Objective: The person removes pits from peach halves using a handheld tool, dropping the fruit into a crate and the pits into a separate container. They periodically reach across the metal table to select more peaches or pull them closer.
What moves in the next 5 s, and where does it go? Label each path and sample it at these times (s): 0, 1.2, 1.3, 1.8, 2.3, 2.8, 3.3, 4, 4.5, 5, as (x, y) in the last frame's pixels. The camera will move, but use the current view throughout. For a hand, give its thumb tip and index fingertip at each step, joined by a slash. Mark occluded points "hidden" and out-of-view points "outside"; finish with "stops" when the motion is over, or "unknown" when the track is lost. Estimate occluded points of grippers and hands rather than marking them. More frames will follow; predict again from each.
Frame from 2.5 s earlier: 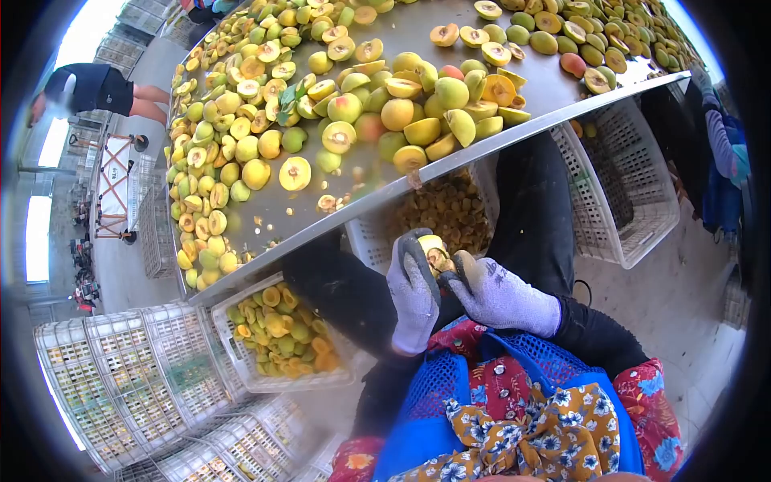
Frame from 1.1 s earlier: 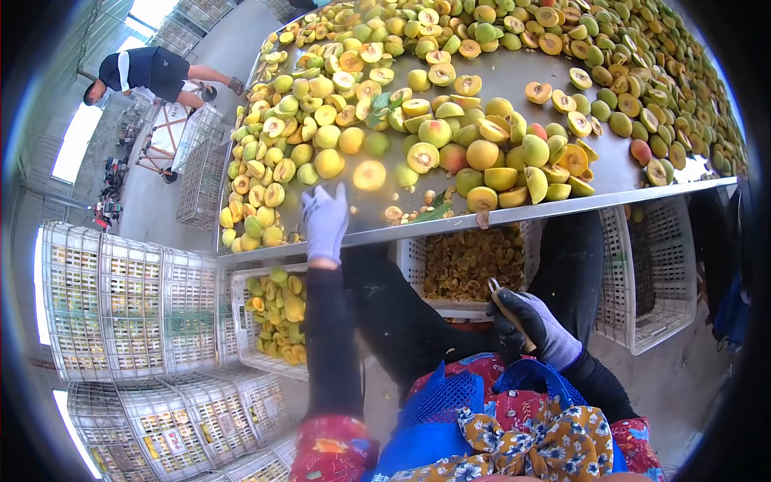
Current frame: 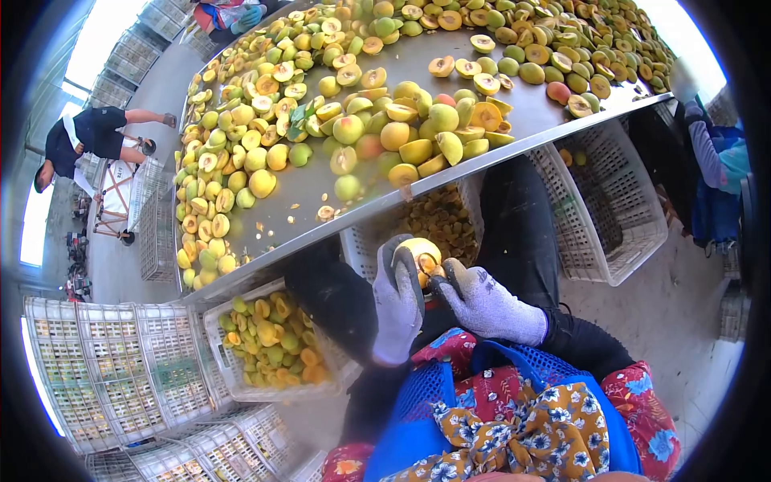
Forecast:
wooden-handled pitting tool: (435, 271) (456, 283) (468, 259) (463, 263) (448, 240) (432, 270) (466, 289) (453, 279) (460, 267) (454, 238)
yellow-orange peach half: (419, 257) (390, 271) (323, 285) hidden hidden hidden hidden hidden hidden hidden
yellow peach half: (343, 160) (343, 160) (343, 160) (346, 155) (375, 202) (421, 256) (446, 263) (444, 265) hidden hidden
green peach half: (347, 187) (347, 187) (347, 187) (347, 187) (347, 187) (347, 187) (347, 187) (347, 187) (347, 187) (370, 193)
left hand: (401, 254)/(407, 240) (361, 266)/(370, 260) (305, 280)/(303, 279) (347, 159)/(328, 140) (352, 185)/(377, 191) (396, 244)/(413, 239) (432, 247)/(449, 250) (441, 265)/(441, 251) (292, 242)/(269, 238) (341, 191)/(362, 181)
right hand: (436, 289)/(445, 281) (459, 260)/(437, 275) (469, 242)/(444, 246) (453, 244)/(444, 261) (452, 250)/(456, 240) (437, 286)/(448, 274) (460, 265)/(459, 296) (453, 285)/(469, 281) (451, 251)/(444, 268) (456, 251)/(459, 255)

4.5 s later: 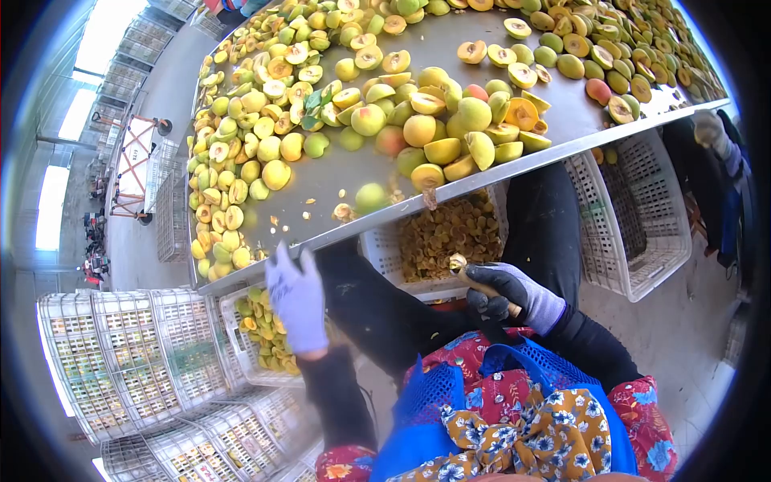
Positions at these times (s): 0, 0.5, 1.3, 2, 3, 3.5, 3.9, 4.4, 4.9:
wooden-handled pitting tool: (482, 286) (479, 258) (488, 330) (485, 270) (432, 273) (420, 284) (420, 263) (419, 237) (436, 236)
green peach half: (371, 199) (387, 209) (461, 277) hidden hidden hidden hidden hidden hidden
left hand: (305, 250)/(282, 243) (358, 199)/(382, 185) (445, 281)/(452, 265) (290, 303)/(269, 297) (270, 334)/(257, 332) (291, 341)/(275, 337) (246, 281)/(241, 278) (232, 262)/(226, 260) (273, 176)/(266, 169)
right hand: (474, 268)/(465, 285) (479, 274)/(482, 275) (475, 307)/(472, 332) (494, 252)/(486, 278) (426, 262)/(429, 276) (416, 286)/(425, 293) (441, 255)/(451, 255) (411, 253)/(423, 247) (418, 248)/(432, 250)

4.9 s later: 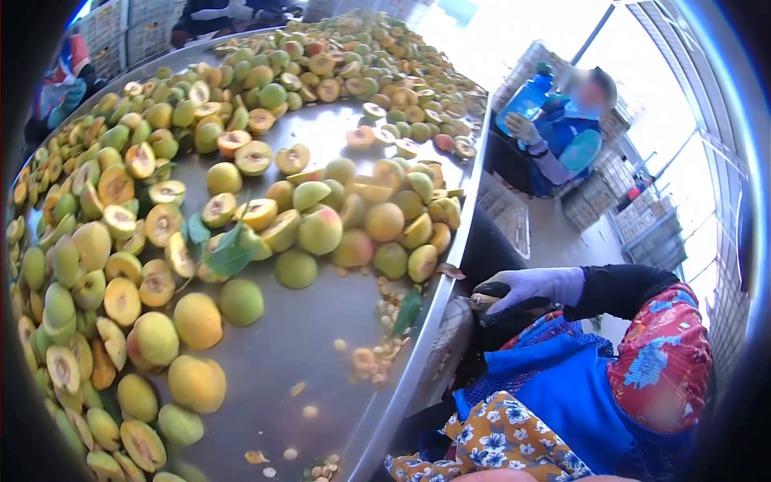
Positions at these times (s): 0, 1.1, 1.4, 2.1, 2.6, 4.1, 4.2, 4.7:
wooden-handled pitting tool: (484, 299) (540, 179) (548, 156) (454, 151) (389, 103) (292, 63) (284, 65) (326, 109)
bunch of peach halves: hidden hidden hidden hidden hidden (272, 94) (276, 106) (358, 155)
left hand: (142, 395)/(125, 386) (216, 354)/(185, 330) (215, 369)/(179, 344) (341, 343)/(320, 303) (144, 229)/(107, 223) (247, 105)/(239, 90) (275, 88)/(244, 83) (355, 116)/(319, 114)
right hand: (484, 320)/(481, 317) (675, 200)/(659, 187) (550, 172)/(542, 174) (469, 166)/(449, 161) (390, 111)/(383, 105) (291, 69)/(289, 60) (282, 73)/(280, 63) (336, 116)/(329, 123)

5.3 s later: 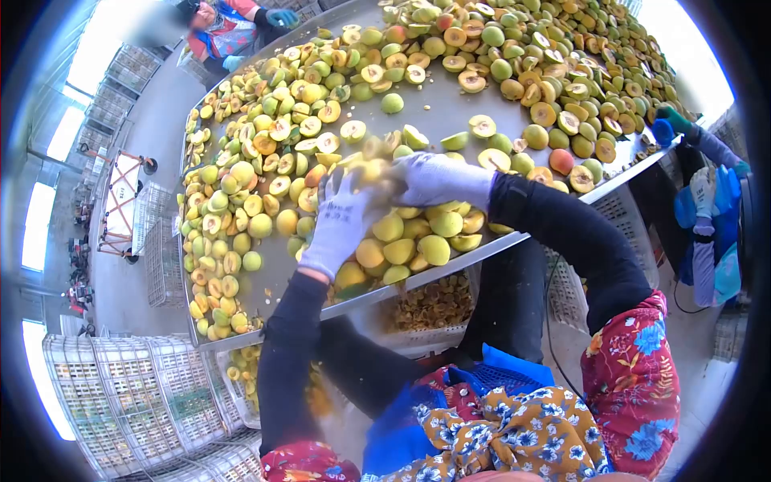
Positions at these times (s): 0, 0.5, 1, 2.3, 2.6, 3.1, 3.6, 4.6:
wooden-handled pitting tool: (436, 166) (457, 269) (442, 307) (440, 343) (439, 334) (448, 325) (391, 393) (403, 341)
golden peach half: hidden (417, 286) (402, 323) (420, 321) (380, 333) hidden hidden hidden
green peach half: hidden (308, 295) (308, 295) (308, 295) (308, 295) (308, 295) (308, 290) (381, 333)
bunch of peach halves: (383, 181) (384, 199) stops
left hand: (377, 212)/(371, 188) (420, 314)/(412, 291) (396, 326)/(395, 306) (401, 312)/(419, 302) (357, 325)/(368, 313) (277, 364)/(253, 365) (318, 295)/(296, 283) (352, 325)/(376, 309)
right hand: (387, 191)/(391, 185) (444, 286)/(433, 271) (435, 328)/(439, 311) (437, 323)/(436, 349) (445, 322)/(439, 348) (444, 319)/(445, 335) (408, 398)/(398, 390) (407, 358)/(419, 346)

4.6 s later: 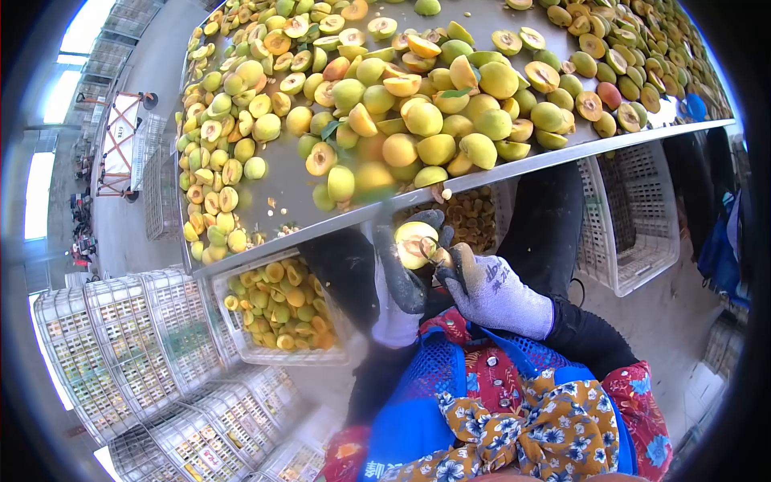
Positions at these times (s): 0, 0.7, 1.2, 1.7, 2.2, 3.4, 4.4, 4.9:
wooden-handled pitting tool: (440, 257) (455, 263) (496, 282) (500, 337) (478, 286) (472, 256) (472, 287) (498, 299)
green peach half: (416, 243) (441, 244) (476, 250) (496, 315) hidden hidden hidden hidden
yellow-green peach half: (341, 183) (341, 183) (341, 183) (341, 183) (341, 183) (431, 253) (460, 266) (479, 265)
left hand: (379, 231)/(409, 213) (424, 234)/(435, 224) (458, 237)/(473, 234) (494, 308)/(499, 295) (279, 291)/(261, 290) (430, 253)/(426, 233) (443, 260)/(451, 246) (460, 251)/(477, 246)
right hand: (443, 279)/(458, 264) (457, 270)/(451, 292) (496, 266)/(496, 295) (505, 318)/(495, 350) (485, 269)/(463, 276) (475, 275)/(482, 266) (477, 292)/(470, 310) (493, 275)/(493, 301)

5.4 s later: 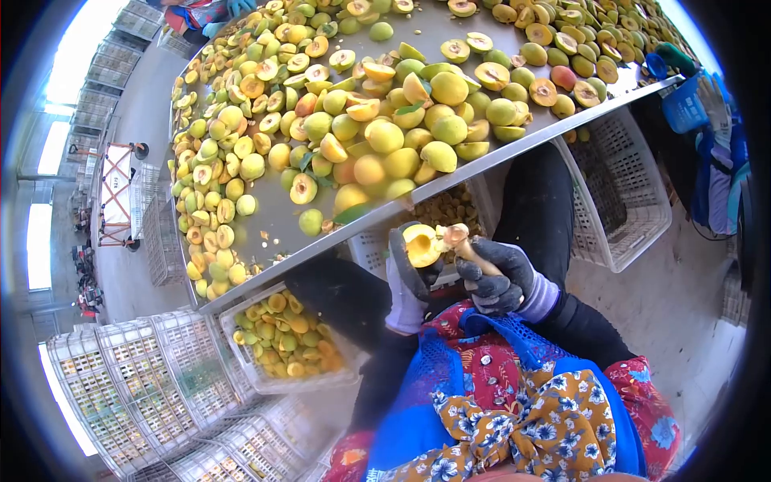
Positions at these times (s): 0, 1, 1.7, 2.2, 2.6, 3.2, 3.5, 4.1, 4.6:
wooden-handled pitting tool: (476, 259) (462, 247) (420, 250) (442, 267) (455, 258) (441, 244) (407, 250) (426, 251) (436, 253)
small green peach half: (311, 222) (307, 212) (404, 246) (418, 247) hidden hidden hidden hidden hidden
yellow peach half with brown pit: (304, 188) (304, 188) (304, 188) (304, 188) (304, 188) (310, 202) (380, 240) (412, 236) (425, 235)
left hand: (416, 243)/(421, 229) (310, 214)/(301, 203) (370, 228)/(404, 222) (388, 230)/(416, 229) (308, 278)/(303, 276) (314, 201)/(300, 193) (343, 223)/(375, 219) (389, 231)/(398, 225) (396, 227)/(404, 222)
right hand: (475, 241)/(469, 271) (452, 231)/(444, 253) (426, 269)/(436, 254) (434, 245)/(433, 272) (447, 241)/(448, 268) (444, 253)/(452, 259) (417, 272)/(427, 253) (427, 270)/(429, 271) (435, 261)/(447, 258)

